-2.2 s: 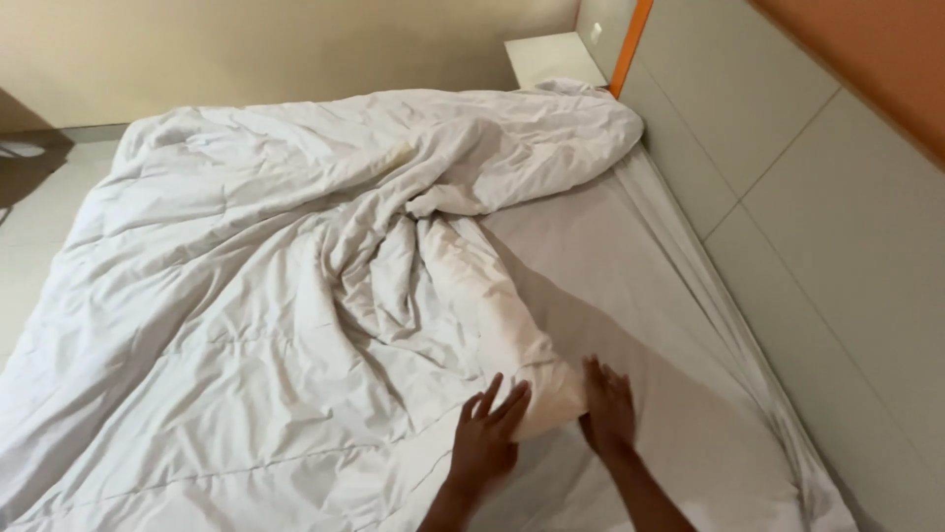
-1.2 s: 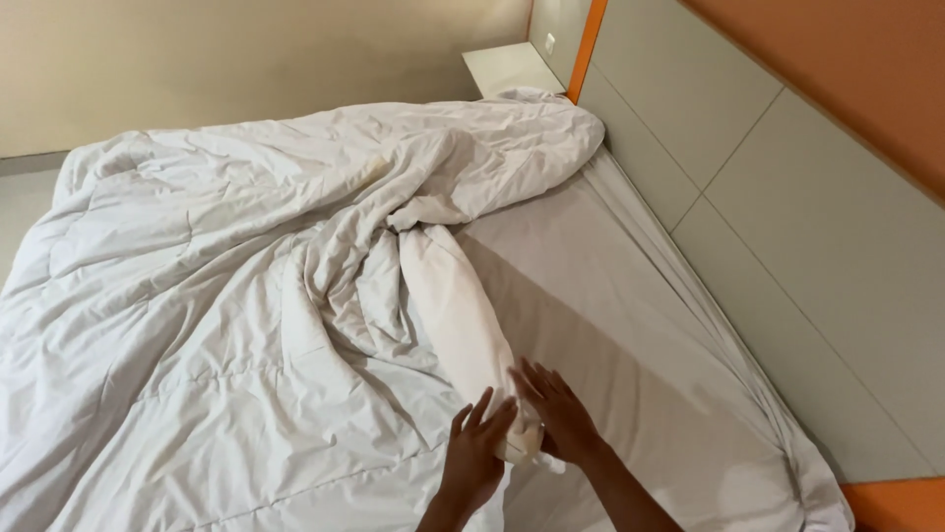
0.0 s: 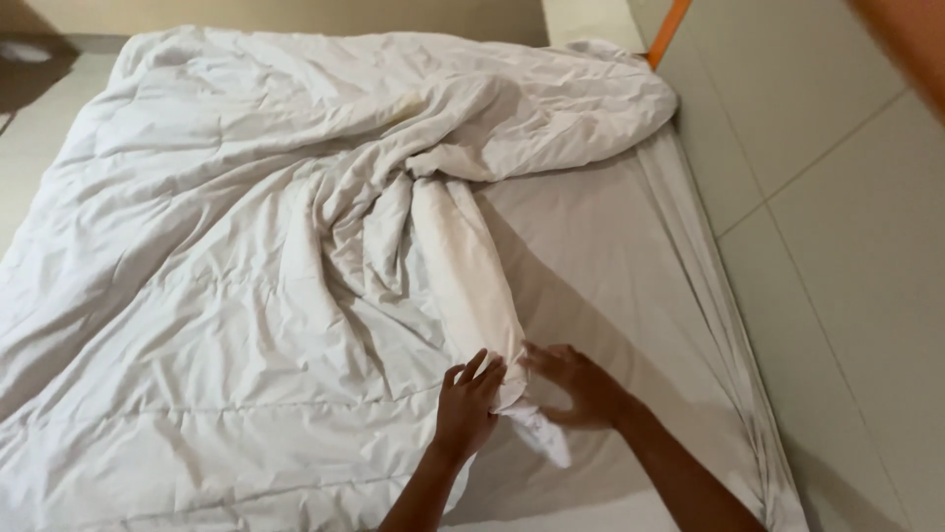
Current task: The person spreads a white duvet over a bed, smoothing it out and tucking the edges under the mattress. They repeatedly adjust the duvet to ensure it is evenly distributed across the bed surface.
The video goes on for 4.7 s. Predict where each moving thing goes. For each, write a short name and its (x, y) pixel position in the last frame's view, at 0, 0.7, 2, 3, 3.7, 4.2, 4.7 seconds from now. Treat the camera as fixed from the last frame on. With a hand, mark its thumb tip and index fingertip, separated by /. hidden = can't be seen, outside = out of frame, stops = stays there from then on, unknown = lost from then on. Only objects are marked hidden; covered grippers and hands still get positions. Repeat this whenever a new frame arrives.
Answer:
white quilted duvet: (295, 248) (305, 251) (305, 266) (315, 258) (314, 251) (311, 246) (310, 241)
left hand: (489, 406)/(503, 368) (524, 447)/(526, 374) (539, 429)/(514, 367) (524, 420)/(524, 374) (514, 377)/(510, 341) (532, 381)/(519, 341) (515, 336)/(503, 301)
right hand: (542, 413)/(522, 355) (590, 362)/(553, 337) (544, 347)/(521, 336) (550, 342)/(522, 327) (540, 349)/(516, 333) (543, 316)/(517, 299) (535, 321)/(512, 298)

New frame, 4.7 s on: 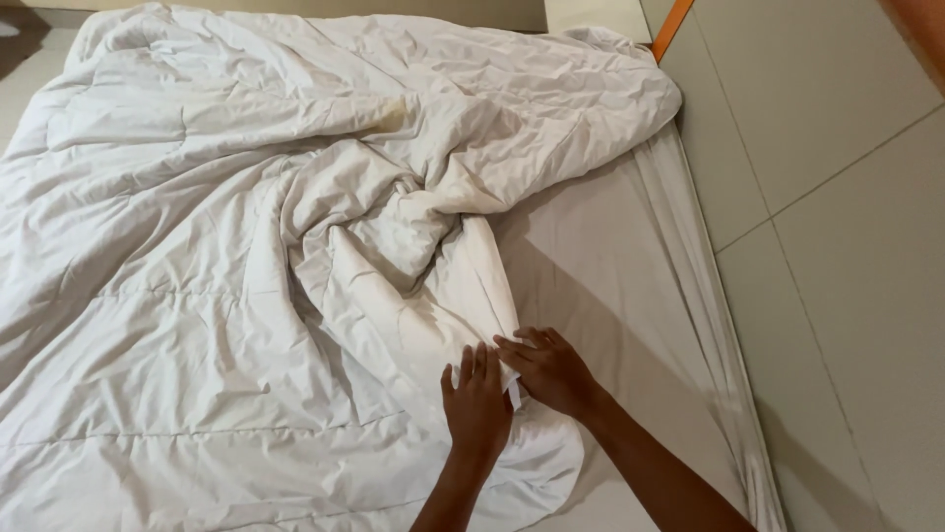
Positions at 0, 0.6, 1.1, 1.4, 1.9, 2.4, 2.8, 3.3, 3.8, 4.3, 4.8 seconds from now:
white quilted duvet: (281, 263) (282, 256) (286, 244) (296, 250) (328, 230) (402, 220) (306, 237) (306, 237) (306, 237) (327, 254) (340, 237)
left hand: (501, 387)/(488, 347) (512, 431)/(506, 385) (509, 385)/(513, 339) (521, 425)/(527, 372) (584, 423)/(601, 376) (686, 425)/(688, 385) (634, 403)/(627, 373) (457, 392)/(451, 359) (379, 418)/(370, 385) (420, 401)/(398, 356) (409, 342)/(398, 315)
right hand: (523, 371)/(498, 347) (537, 356)/(516, 327) (538, 371)/(519, 344) (533, 356)/(522, 323) (645, 347)/(626, 320) (745, 362)/(723, 320) (699, 360)/(683, 317) (602, 368)/(602, 325) (488, 397)/(486, 355) (452, 379)/(460, 326) (442, 317)/(443, 284)

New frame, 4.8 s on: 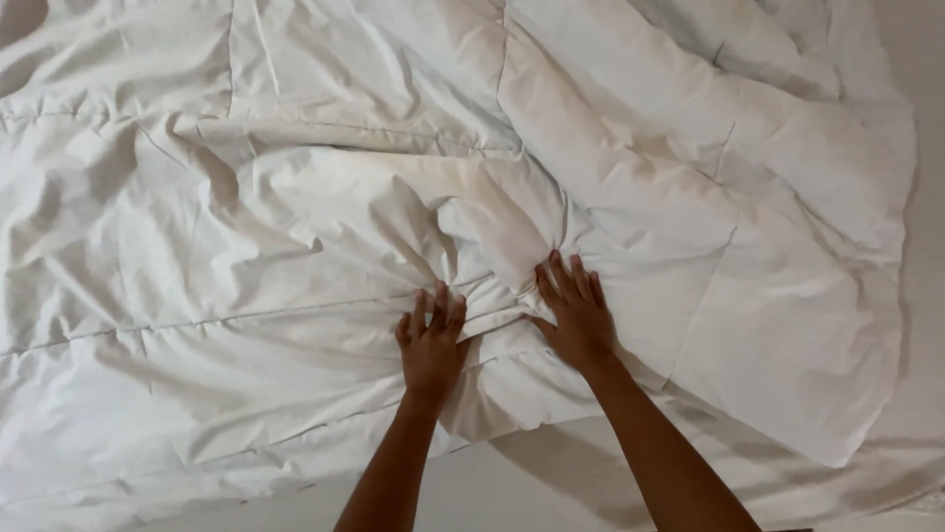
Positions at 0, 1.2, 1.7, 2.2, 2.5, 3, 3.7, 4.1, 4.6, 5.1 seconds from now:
white quilted duvet: (384, 170) (399, 241) (414, 242) (394, 242) (396, 238) (384, 244) (306, 249) (255, 256) (194, 253) (169, 252)
left hand: (470, 337)/(461, 298) (457, 459)/(444, 396) (471, 433)/(459, 377) (475, 429)/(460, 374) (480, 417)/(465, 363) (489, 424)/(477, 372) (439, 425)/(455, 420) (342, 440)/(364, 416) (242, 441)/(261, 422) (173, 458)/(192, 442)
right hand: (528, 317)/(540, 266) (491, 445)/(509, 384) (506, 423)/(521, 362) (505, 416)/(522, 357) (511, 396)/(528, 348) (527, 400)/(551, 349) (497, 450)/(493, 415) (471, 482)/(452, 448) (438, 497)/(420, 465) (314, 492)/(263, 459)

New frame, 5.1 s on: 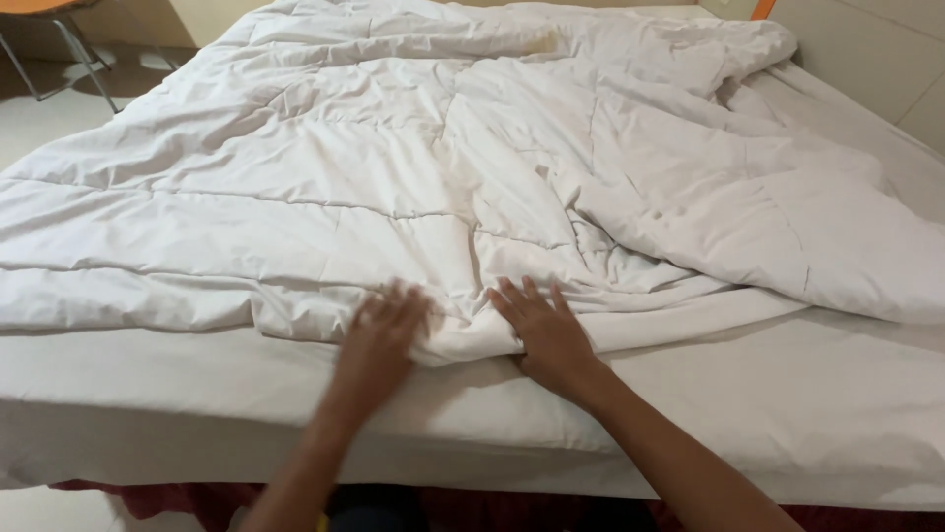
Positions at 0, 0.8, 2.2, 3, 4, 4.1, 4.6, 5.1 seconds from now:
white quilted duvet: (436, 151) (431, 157) (471, 156) (551, 155) (582, 163) (585, 161) (585, 175) (638, 177)
left hand: (393, 337)/(424, 300) (395, 367)/(378, 295) (698, 362)/(714, 324) (716, 416)/(759, 396) (814, 470)/(878, 458) (812, 477)/(874, 465) (804, 501)/(857, 486) outside/(929, 494)
right hand: (524, 352)/(492, 290) (518, 358)/(500, 286) (709, 380)/(723, 313) (841, 459)/(822, 383) (905, 522)/(883, 459) (893, 517)/(877, 455) outside/(928, 425) outside

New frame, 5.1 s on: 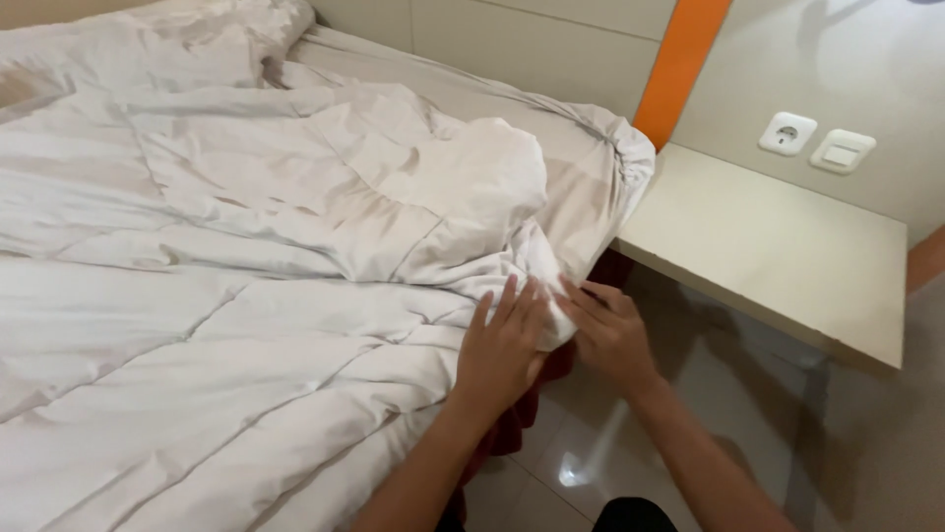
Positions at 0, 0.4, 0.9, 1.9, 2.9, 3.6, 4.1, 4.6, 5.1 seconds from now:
white quilted duvet: (192, 229) (197, 228) (182, 237) (100, 261) (75, 280) (72, 283) (137, 220) (225, 223) (250, 233)
left hand: (540, 357)/(542, 304) (512, 340)/(535, 315) (515, 349)/(521, 321) (374, 337)/(380, 301) (333, 347)/(337, 347) (383, 302)/(365, 246) (411, 253)/(385, 221) (431, 242)/(405, 217) (436, 241)/(412, 221)
right hand: (578, 316)/(560, 296) (549, 314)/(547, 271) (613, 292)/(578, 266) (435, 343)/(419, 297) (405, 369)/(383, 344) (431, 284)/(420, 222) (432, 235)/(430, 197) (450, 230)/(442, 202) (456, 243)/(445, 221)

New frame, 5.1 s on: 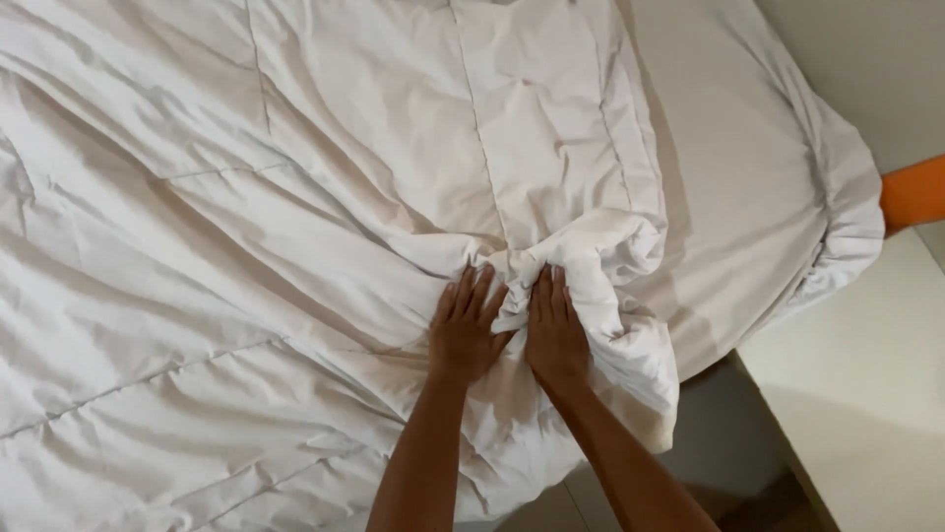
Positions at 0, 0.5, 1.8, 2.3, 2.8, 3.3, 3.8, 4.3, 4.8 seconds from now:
white quilted duvet: (281, 229) (293, 227) (296, 274) (285, 304) (286, 318) (329, 319) (342, 309) stops
left hand: (512, 331)/(502, 283) (508, 333)/(499, 289) (553, 378)/(533, 342) (634, 416)/(558, 351) (596, 410)/(569, 371) (651, 345)/(633, 298) (678, 431)/(623, 362) (663, 438)/(629, 381) (649, 381)/(638, 338)
right hand: (538, 328)/(545, 289) (540, 329)/(545, 289) (674, 345)/(645, 289) (628, 335)/(579, 311) (621, 342)/(584, 324) (693, 277)/(659, 246) (681, 371)/(648, 313) (653, 343)/(624, 318) (683, 287)/(648, 270)

